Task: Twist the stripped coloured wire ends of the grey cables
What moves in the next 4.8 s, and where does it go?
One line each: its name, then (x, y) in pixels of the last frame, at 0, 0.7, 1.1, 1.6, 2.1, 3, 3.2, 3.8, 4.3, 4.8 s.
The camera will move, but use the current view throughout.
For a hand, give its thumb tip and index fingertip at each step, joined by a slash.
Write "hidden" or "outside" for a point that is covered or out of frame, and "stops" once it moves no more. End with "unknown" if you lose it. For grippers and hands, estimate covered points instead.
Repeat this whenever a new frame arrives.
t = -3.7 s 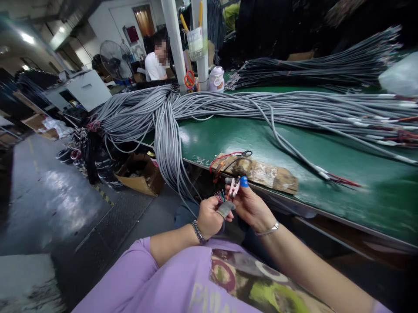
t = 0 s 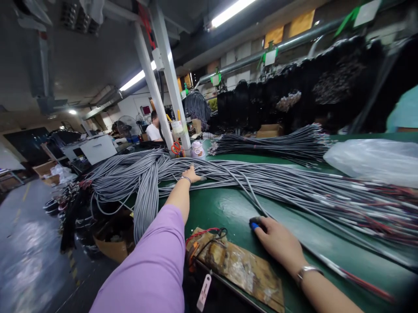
bunch of grey cables: hidden (201, 203) (218, 202) (241, 197) (237, 186) (175, 162) (210, 244) (180, 226) (169, 277) outside
left hand: (204, 180)/(194, 165) (191, 218)/(189, 206) (215, 217)/(205, 200) (230, 213)/(226, 195) (221, 198)/(222, 195) (182, 176)/(175, 172) (186, 251)/(184, 250) (177, 242)/(171, 239) outside outside/(167, 283)
right hand: (257, 225)/(255, 228) (259, 220)/(257, 217) (260, 219)/(260, 212) (272, 215)/(272, 206) (300, 204)/(301, 197) (290, 209)/(296, 198) (286, 212)/(288, 203) (226, 243)/(214, 251) outside outside

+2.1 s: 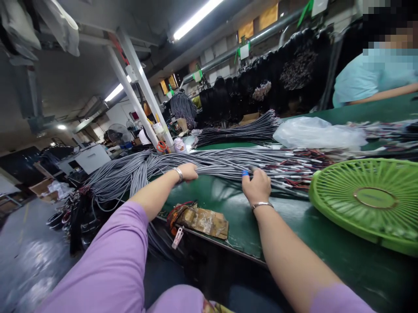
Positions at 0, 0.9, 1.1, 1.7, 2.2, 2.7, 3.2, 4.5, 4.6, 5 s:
bunch of grey cables: (206, 169) (151, 155) (182, 209) (160, 200) (153, 232) (140, 264) (155, 276) (164, 271) (162, 270) (162, 268)
left hand: (195, 180)/(196, 177) (157, 164)/(152, 162) (166, 217)/(165, 216) (158, 211)/(154, 210) (136, 293)/(150, 268) (135, 256)/(152, 237) (162, 294)/(160, 301) (170, 288)/(177, 280) (166, 276)/(174, 274) (164, 264)/(175, 264)
right hand: (247, 173)/(250, 168) (244, 178)/(249, 170) (242, 182)/(245, 175) (186, 201)/(181, 210) (122, 258)/(135, 263) (147, 311)/(150, 301) (166, 301)/(164, 291) (171, 274)/(174, 281) (172, 277)/(175, 285) (175, 297)/(174, 302)

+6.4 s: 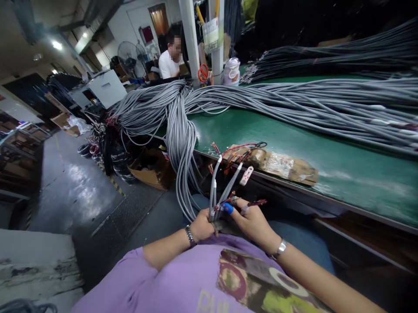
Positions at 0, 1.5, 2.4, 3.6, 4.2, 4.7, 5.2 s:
bunch of grey cables: (216, 207) (144, 205) (208, 202) (214, 200) (218, 200) (210, 198) (215, 199)
left hand: (231, 225)/(223, 225) (153, 200)/(162, 207) (223, 206)/(217, 211) (230, 195)/(226, 201) (239, 211)/(229, 213) (227, 197)/(221, 205) (235, 201)/(227, 207)
right hand: (226, 204)/(228, 213) (235, 215)/(230, 211) (221, 203)/(225, 213) (225, 226)/(219, 216) (225, 198)/(229, 203) (235, 202)/(238, 210) (236, 191)/(241, 198)

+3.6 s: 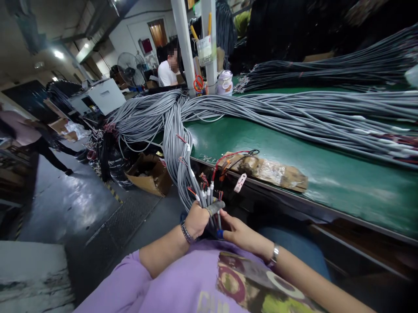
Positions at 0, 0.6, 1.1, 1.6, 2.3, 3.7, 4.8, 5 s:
bunch of grey cables: (210, 207) (212, 208) (205, 206) (210, 206) (211, 205) (216, 198) (223, 192) (222, 193)
left hand: (224, 202)/(221, 208) (233, 218)/(224, 221) (221, 205)/(216, 212) (229, 208)/(222, 215) (227, 205)/(223, 214) (230, 205)/(224, 206) (234, 199)/(229, 202) (234, 199)/(229, 202)
right hand: (221, 234)/(214, 223) (219, 206)/(224, 211) (229, 209)/(232, 217) (230, 199)/(236, 205) (227, 207)/(231, 210) (250, 180)/(239, 189) (249, 171)/(238, 181) (250, 171)/(237, 182)

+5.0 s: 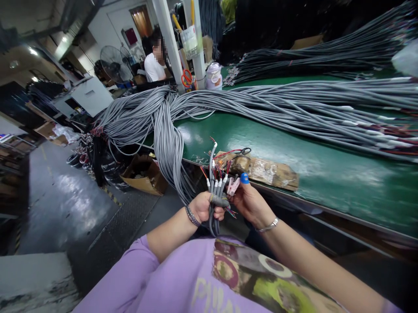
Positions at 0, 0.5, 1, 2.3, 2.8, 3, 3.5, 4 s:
bunch of grey cables: (215, 196) (212, 203) (215, 200) (212, 204) (214, 200) (214, 200) (210, 203) (211, 200)
left hand: (227, 202)/(223, 205) (230, 208)/(223, 211) (233, 201)/(229, 211) (229, 206)/(224, 212) (231, 198)/(227, 206) (233, 200)/(229, 205) (227, 203)/(223, 208) (228, 195)/(226, 206)

